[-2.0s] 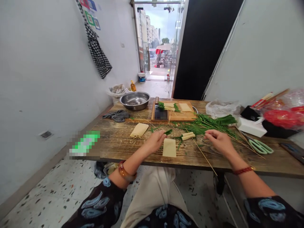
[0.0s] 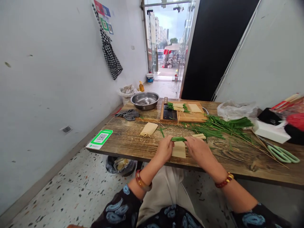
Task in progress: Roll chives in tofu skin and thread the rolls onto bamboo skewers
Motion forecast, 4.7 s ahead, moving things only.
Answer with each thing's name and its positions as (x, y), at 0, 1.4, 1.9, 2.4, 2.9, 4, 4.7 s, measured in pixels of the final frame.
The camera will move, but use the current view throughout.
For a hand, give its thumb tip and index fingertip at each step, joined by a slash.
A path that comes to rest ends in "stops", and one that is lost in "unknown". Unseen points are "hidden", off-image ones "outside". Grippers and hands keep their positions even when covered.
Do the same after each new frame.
tofu skin sheet: (179, 150) hidden (180, 142) stops
small bunch of chives: (178, 139) hidden (180, 146) (183, 149) (185, 151) (182, 151) (182, 151)
left hand: (174, 140)/(178, 143) (181, 148)/(184, 141) (181, 149)/(182, 146) (180, 151)/(179, 154) stops
right hand: (185, 143)/(184, 143) (182, 147)/(181, 146) (183, 150)/(183, 149) (183, 154)/(184, 151) (186, 154)/(183, 149) (187, 155)/(184, 154) (187, 152)/(186, 155)

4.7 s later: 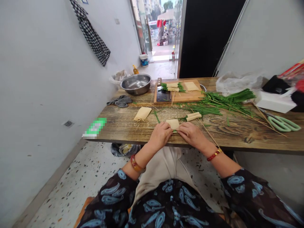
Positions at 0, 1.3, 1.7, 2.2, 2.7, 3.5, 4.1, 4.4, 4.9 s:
left hand: (173, 133)/(172, 134) (172, 131)/(175, 132) (174, 131)/(174, 133) (174, 130)/(174, 132) (173, 129)/(174, 127) (170, 131)/(171, 132) (169, 129)/(170, 131) (169, 128)/(169, 131) (169, 128)/(171, 129)
right hand: (179, 132)/(178, 135) (178, 129)/(177, 133) (178, 129)/(177, 132) (177, 132)/(176, 131) stops

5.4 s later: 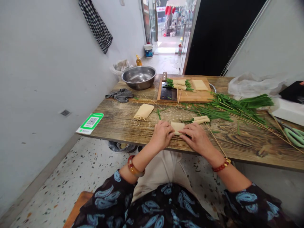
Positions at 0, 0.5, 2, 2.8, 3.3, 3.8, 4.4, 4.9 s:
left hand: (175, 134)/(174, 134) (174, 131)/(173, 131) (174, 128)/(174, 130) (175, 129)/(173, 131) (175, 128)/(175, 128) (178, 127)/(177, 130) (177, 126)/(177, 126) (178, 125)/(175, 127)
right hand: (180, 135)/(179, 134) (181, 133)/(179, 131) (181, 130)/(182, 132) (186, 127)/(182, 126) (183, 128)/(180, 129) (189, 122)/(184, 123) (183, 126)/(182, 127) (182, 125)/(181, 126)

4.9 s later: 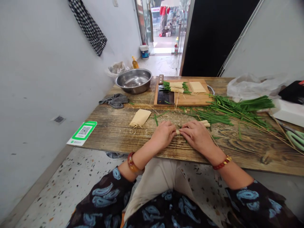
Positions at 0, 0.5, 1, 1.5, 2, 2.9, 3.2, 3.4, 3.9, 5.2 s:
tofu skin sheet: (178, 132) (178, 132) (178, 133) (178, 133) (173, 139) (192, 117) (192, 112) stops
bamboo skewer with tofu rolls: (204, 124) (204, 124) (204, 124) (204, 124) (204, 124) (204, 124) (198, 124) stops
left hand: (177, 132)/(174, 134) (177, 133)/(175, 134) (178, 134)/(176, 136) (176, 135)/(175, 137) (179, 132)/(178, 138) (194, 120)/(191, 119) (193, 114)/(192, 114) stops
right hand: (181, 133)/(180, 133) (181, 133)/(180, 134) (181, 134)/(181, 134) (180, 135)/(179, 134) (184, 141)/(178, 139) (216, 135)/(212, 134) (208, 135)/(207, 137) (207, 135)/(207, 136) (210, 135)/(204, 130) (211, 136)/(203, 131)

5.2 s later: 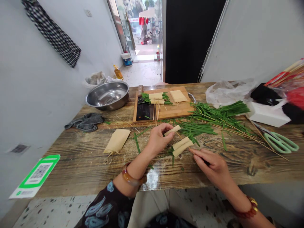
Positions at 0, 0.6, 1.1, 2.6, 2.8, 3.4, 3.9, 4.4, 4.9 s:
tofu skin sheet: (173, 130) (173, 130) (174, 131) (181, 136) (181, 137) (180, 138) (182, 137) (196, 142) (196, 142)
bamboo skewer with tofu rolls: (182, 146) (182, 146) (183, 146) (184, 144) (183, 145) (183, 145) (185, 145) (201, 147) (202, 152)
left hand: (174, 133)/(174, 131) (174, 134)/(174, 130) (175, 134)/(175, 133) (182, 136)/(182, 137) (183, 138)/(179, 146) (181, 138)/(183, 144) (179, 141)/(178, 145) (169, 130)/(172, 134) (155, 142)/(156, 142)
right hand: (196, 156)/(188, 151) (196, 155)/(188, 150) (196, 155)/(188, 151) (196, 154)/(189, 150) (195, 155)/(188, 151) (194, 152)/(188, 148) (196, 151)/(189, 148) (217, 147)/(211, 143) (170, 176)/(164, 171)

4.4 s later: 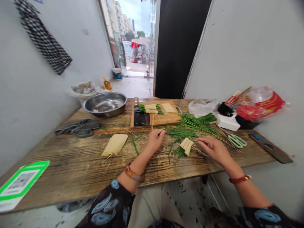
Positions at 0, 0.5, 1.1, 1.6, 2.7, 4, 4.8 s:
tofu skin sheet: (115, 144) (115, 144) (118, 145) (116, 146) (100, 150) (152, 143) (156, 156)
left hand: (164, 132)/(166, 136) (152, 142)/(153, 143) (113, 149)/(114, 152) (111, 146)/(109, 149) (94, 150)/(94, 144) (144, 147)/(150, 147) (155, 167)/(158, 163)
right hand: (199, 144)/(195, 142) (166, 168)/(161, 166) (167, 167)/(162, 166) (167, 166)/(162, 165) (130, 165)/(129, 150) (162, 150)/(157, 150) (182, 153)/(176, 150)

